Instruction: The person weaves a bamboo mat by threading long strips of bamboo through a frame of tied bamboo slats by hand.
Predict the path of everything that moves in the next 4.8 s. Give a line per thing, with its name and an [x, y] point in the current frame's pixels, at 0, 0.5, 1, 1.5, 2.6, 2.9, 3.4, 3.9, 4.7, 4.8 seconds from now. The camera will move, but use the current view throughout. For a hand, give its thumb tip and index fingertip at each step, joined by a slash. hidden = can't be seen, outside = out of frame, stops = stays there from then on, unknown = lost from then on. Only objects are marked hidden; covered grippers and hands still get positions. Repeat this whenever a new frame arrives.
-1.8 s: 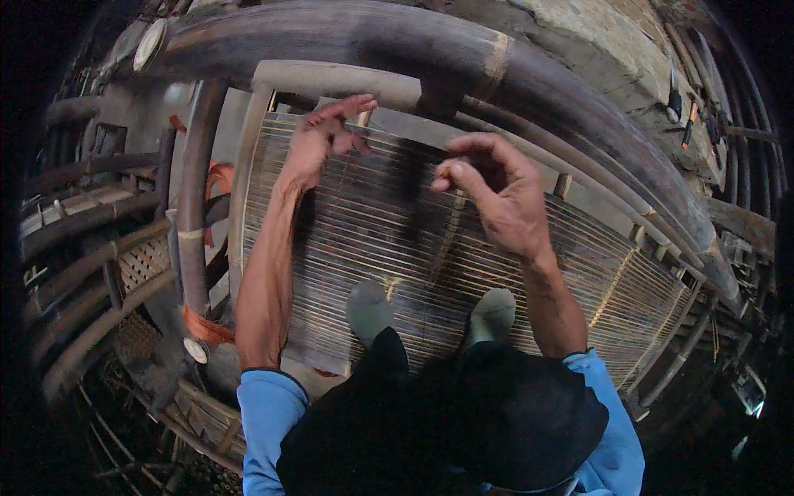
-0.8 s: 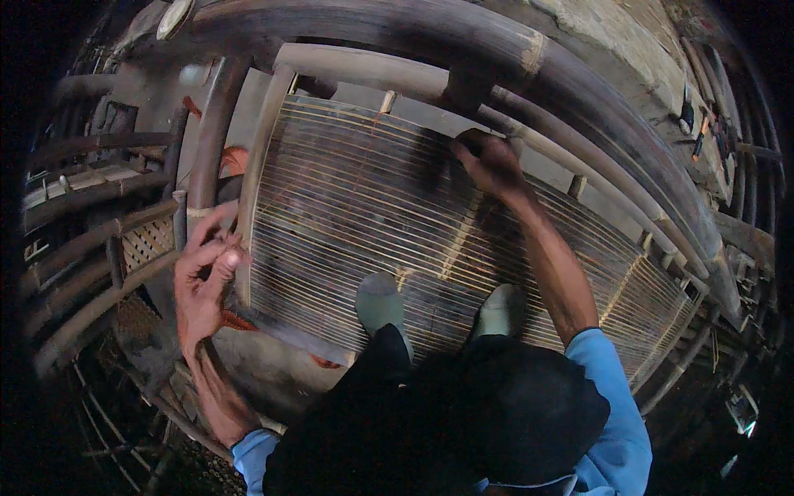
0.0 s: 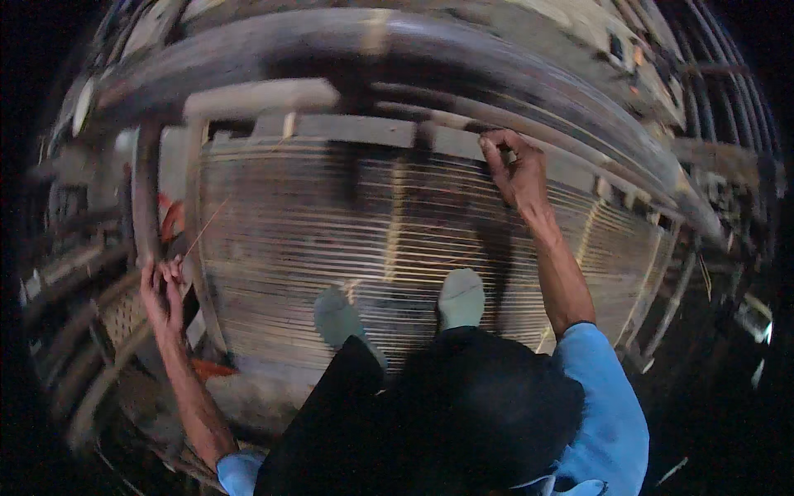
thin reddish binding string: hidden hidden [483, 206] [508, 236] [300, 239] [361, 242] [485, 169] [523, 155] [644, 217] [621, 214]
left hand: [149, 264]/[160, 276] [206, 197]/[168, 187] [482, 205]/[482, 177] [467, 230]/[452, 231] [111, 351]/[124, 345] [109, 311]/[93, 263] [465, 157]/[456, 151] [474, 149]/[474, 142] [486, 160]/[465, 163] [490, 158]/[470, 164]
right hand: [487, 142]/[485, 140] [495, 193]/[485, 184] [510, 183]/[507, 177] [533, 180]/[534, 176] [539, 181]/[533, 180] [535, 176]/[525, 175] [497, 166]/[482, 154] [576, 183]/[565, 184] [750, 302]/[757, 269] [726, 252]/[736, 211]

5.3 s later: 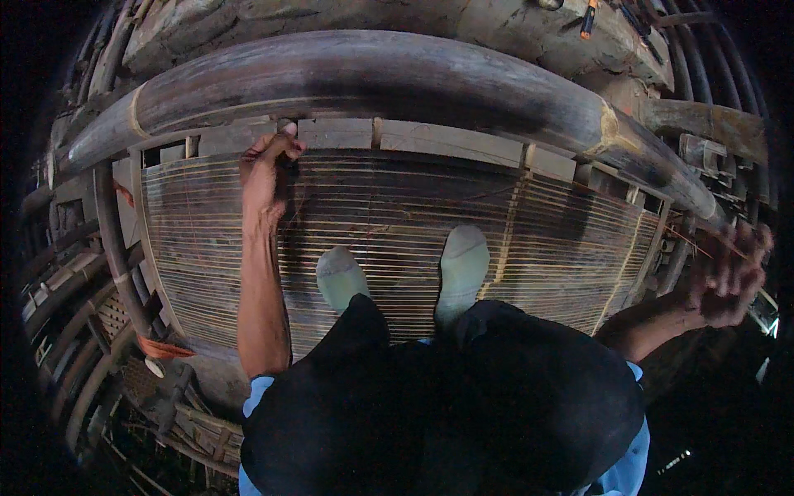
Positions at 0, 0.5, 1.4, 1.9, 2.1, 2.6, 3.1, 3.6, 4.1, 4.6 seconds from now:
thin reddish binding string: [682, 238] [493, 185] [363, 174] [703, 229] [724, 281] [337, 218] [377, 227] [366, 227] [339, 191] [325, 222]
left hand: [294, 133]/[290, 142] [348, 173]/[356, 150] [301, 227]/[300, 210] [342, 137]/[330, 136] [428, 169]/[429, 124] [206, 306]/[220, 296] [318, 195]/[298, 188] [330, 187]/[329, 183] [237, 212]/[260, 247] [268, 241]/[290, 275]
right hand: [753, 272]/[752, 218] [680, 184]/[673, 157] [602, 170]/[600, 157] [754, 276]/[746, 228] unknown

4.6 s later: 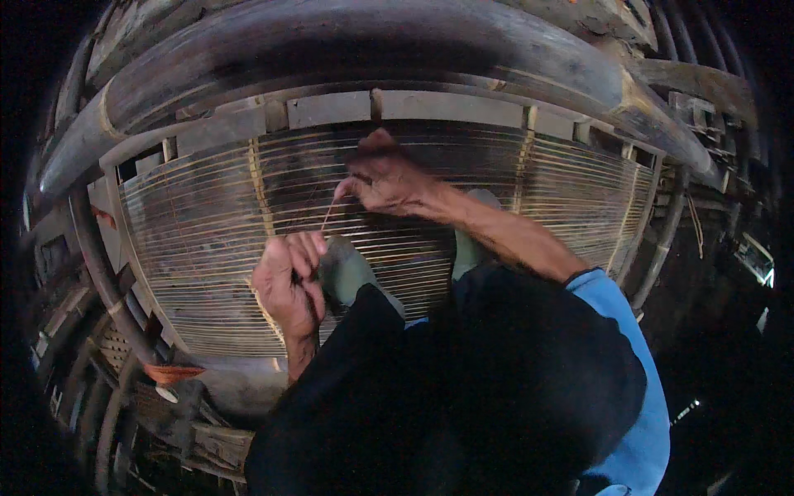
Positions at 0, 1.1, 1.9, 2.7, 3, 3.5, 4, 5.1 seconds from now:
thin reddish binding string: hidden [495, 173] [494, 133] [557, 182] [538, 187] [475, 220] [477, 227] hidden
left hand: [273, 244]/[303, 277] [480, 186]/[469, 170] [474, 123]/[465, 112] [539, 228]/[538, 225] [490, 237]/[480, 274] [438, 260]/[434, 264] [447, 263]/[431, 292] [568, 197]/[588, 166]
right hand: [346, 204]/[348, 190] [506, 159]/[504, 150] [527, 132]/[521, 122] [611, 151]/[597, 147] [538, 118]/[525, 119] [504, 169]/[509, 154] [501, 209]/[519, 204] [613, 184]/[609, 184]

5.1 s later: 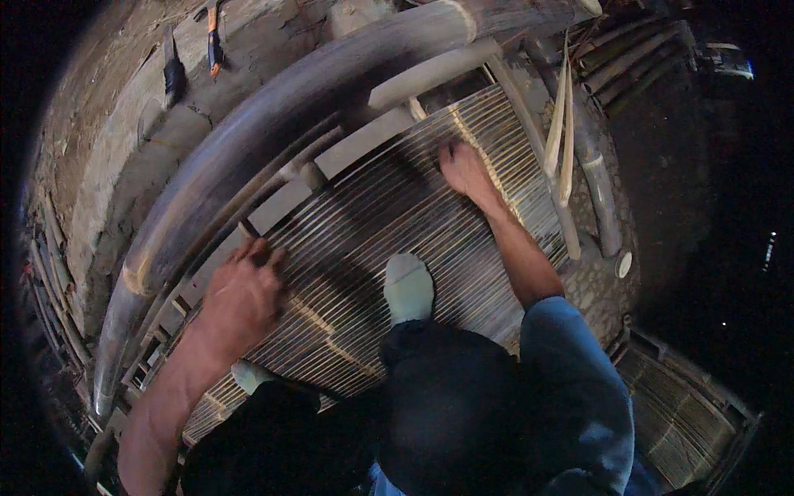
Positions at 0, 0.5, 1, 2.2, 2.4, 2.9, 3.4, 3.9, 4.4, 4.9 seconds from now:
thin reddish binding string: [437, 161] [412, 135] [412, 112] [416, 124] [411, 124] [495, 193] [483, 199] [425, 133] [426, 139] [436, 151]
left hand: [275, 297]/[278, 245] [357, 175]/[363, 170] [389, 130]/[379, 134] [403, 129]/[402, 126] [400, 129]/[394, 119] [397, 122]/[399, 122] [411, 111]/[394, 128] [405, 123]/[396, 133] [401, 137]/[398, 134] [400, 132]/[410, 136]
right hand: [443, 152]/[443, 154] [463, 105]/[457, 101] [429, 97]/[423, 96] [424, 112]/[428, 112] [464, 121]/[463, 121] [629, 251]/[613, 245] [590, 305]/[591, 302] [432, 139]/[448, 120] [441, 148]/[449, 145] [459, 182]/[465, 180]

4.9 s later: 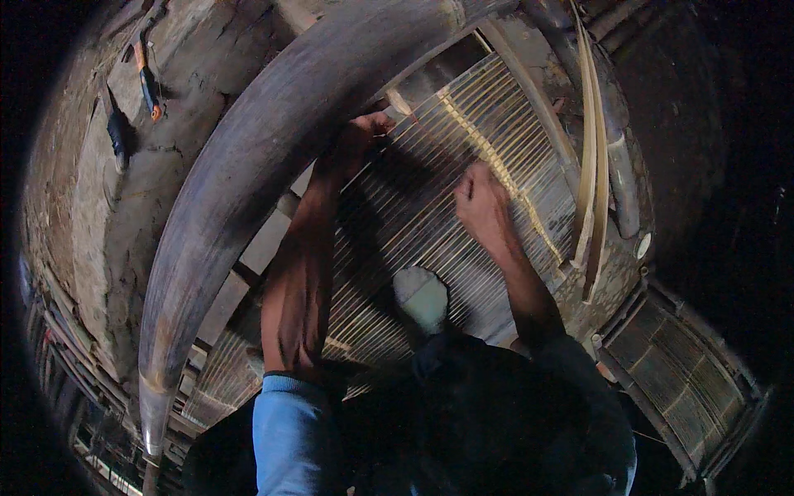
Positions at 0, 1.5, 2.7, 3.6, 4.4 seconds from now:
long thin bamboo strip: hidden hidden [266, 314] [268, 339] [272, 308]
left hand: [384, 126]/[396, 127] [390, 141]/[372, 135] [258, 356]/[243, 321] [201, 388]/[191, 382] [206, 389]/[191, 385]
right hand: [460, 176]/[466, 172] [606, 138]/[569, 130] [321, 313]/[313, 288] [321, 310]/[313, 300] [282, 318]/[277, 308]

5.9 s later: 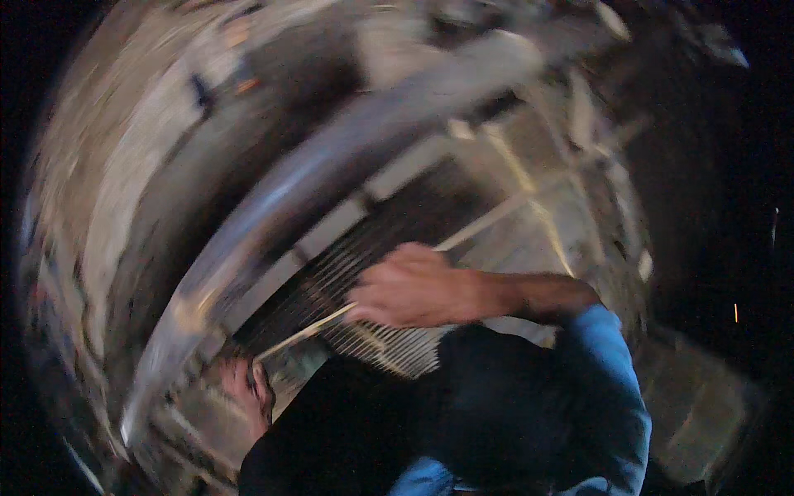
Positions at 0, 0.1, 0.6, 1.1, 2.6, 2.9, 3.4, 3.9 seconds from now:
long thin bamboo strip: [341, 314] [358, 302] [327, 303] [311, 294] [315, 310] [315, 307] [310, 327] [294, 363]
left hand: [252, 362]/[238, 350] [218, 352]/[204, 352] [189, 381]/[187, 374] [188, 371]/[187, 371] [195, 372]/[193, 373] [194, 373]/[193, 374] [189, 376]/[190, 380] [183, 390]/[178, 389]
right hand: [361, 317]/[370, 302] [386, 308]/[383, 291] [375, 305]/[365, 291] [361, 285]/[353, 272] [402, 286]/[384, 272] [394, 286]/[375, 273] [412, 302]/[385, 282] [516, 344]/[499, 300]

